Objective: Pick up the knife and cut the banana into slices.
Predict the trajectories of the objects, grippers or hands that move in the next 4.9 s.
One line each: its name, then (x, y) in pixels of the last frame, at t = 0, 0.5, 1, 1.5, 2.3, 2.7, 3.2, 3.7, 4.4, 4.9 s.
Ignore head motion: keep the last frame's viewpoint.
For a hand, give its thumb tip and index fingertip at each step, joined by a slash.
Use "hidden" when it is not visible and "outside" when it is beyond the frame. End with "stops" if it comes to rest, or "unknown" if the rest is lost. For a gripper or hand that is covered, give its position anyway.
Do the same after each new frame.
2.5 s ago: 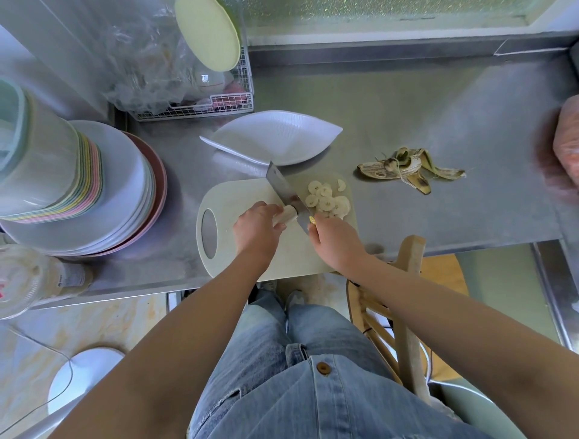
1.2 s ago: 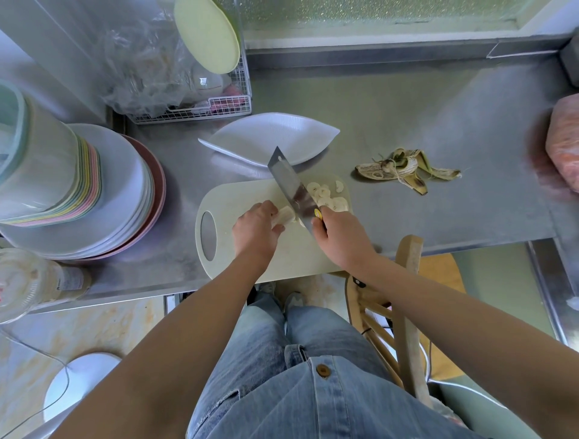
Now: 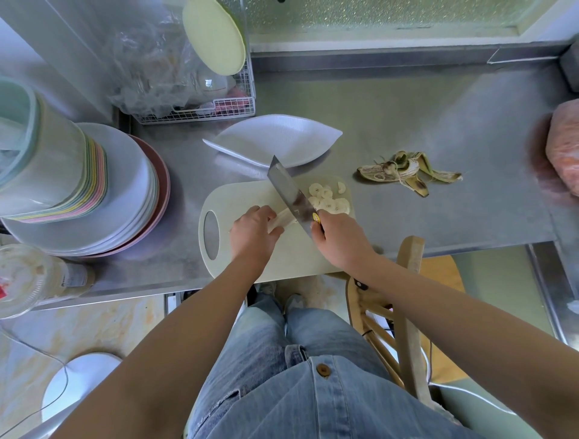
right hand: (316, 220)/(326, 230) (307, 225)/(313, 231) (315, 222)/(323, 229) (311, 227)/(316, 234) (311, 223)/(319, 231) (311, 224)/(317, 233) (311, 223)/(321, 232) (310, 224)/(317, 233) (309, 226)/(315, 235) (311, 223)/(321, 232)

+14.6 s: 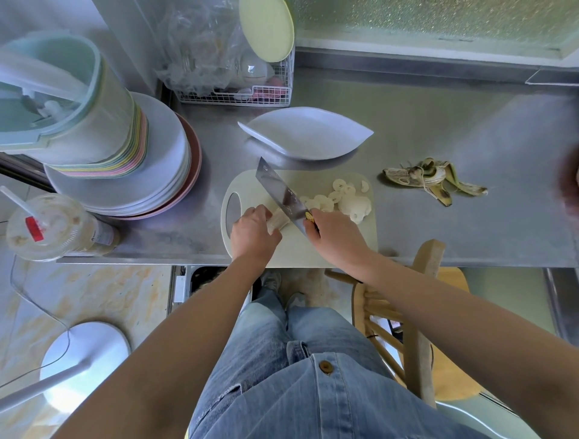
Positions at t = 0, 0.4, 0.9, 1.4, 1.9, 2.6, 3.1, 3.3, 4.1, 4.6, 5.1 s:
kitchen cleaver: (283, 195) (280, 201) (315, 194) (304, 202) (313, 202) (312, 203) (335, 186) (328, 185) (320, 191) (309, 194) (315, 189)
peeled banana: (277, 221) (276, 221) (276, 219) (276, 219) (277, 219) (284, 208) (299, 205) (305, 209) stops
left hand: (275, 227)/(267, 216) (275, 228)/(268, 218) (277, 223)/(265, 213) (276, 224)/(264, 213) (278, 223)/(265, 213) (281, 215)/(270, 207) (297, 212)/(288, 203) (305, 215)/(295, 200) (304, 214)/(297, 209) stops
right hand: (309, 218)/(315, 225) (306, 224)/(312, 232) (336, 215)/(340, 225) (327, 224)/(333, 235) (334, 224)/(342, 235) (328, 227)/(340, 242) (348, 213)/(357, 229) (344, 212)/(354, 226) (343, 214)/(354, 226) (332, 220)/(335, 225) (339, 212)/(346, 222)

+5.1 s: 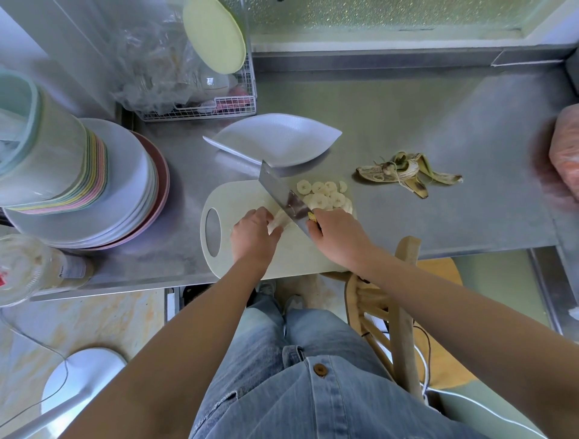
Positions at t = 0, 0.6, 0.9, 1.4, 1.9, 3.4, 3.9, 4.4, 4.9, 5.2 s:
right hand: (312, 218)/(321, 227) (307, 225)/(313, 233) (311, 218)/(321, 228) (308, 223)/(313, 231) (307, 220)/(315, 230) stops

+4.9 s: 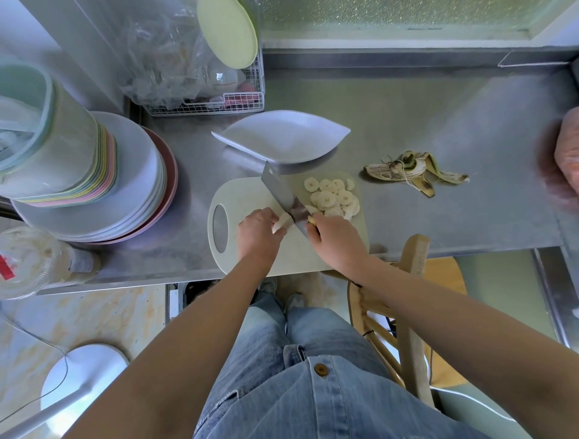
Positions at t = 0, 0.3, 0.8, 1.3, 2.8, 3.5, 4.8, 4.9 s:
kitchen cleaver: (287, 197) (287, 196) (282, 201) (285, 198) (281, 201) (261, 202) (303, 197) (290, 202)
peeled banana: (281, 223) (281, 222) (280, 224) (279, 223) (276, 226) (258, 226) (259, 221) (259, 220)
left hand: (283, 226)/(276, 219) (283, 226)/(276, 220) (283, 227)/(275, 221) (283, 225)/(275, 220) (282, 229)/(273, 218) (262, 227)/(253, 219) stops
right hand: (311, 221)/(318, 231) (312, 220)/(321, 229) (304, 226)/(311, 232) (309, 222)/(317, 231) (304, 225)/(311, 235) (284, 225)/(291, 229) (320, 220)/(327, 233) (310, 226)/(319, 239)

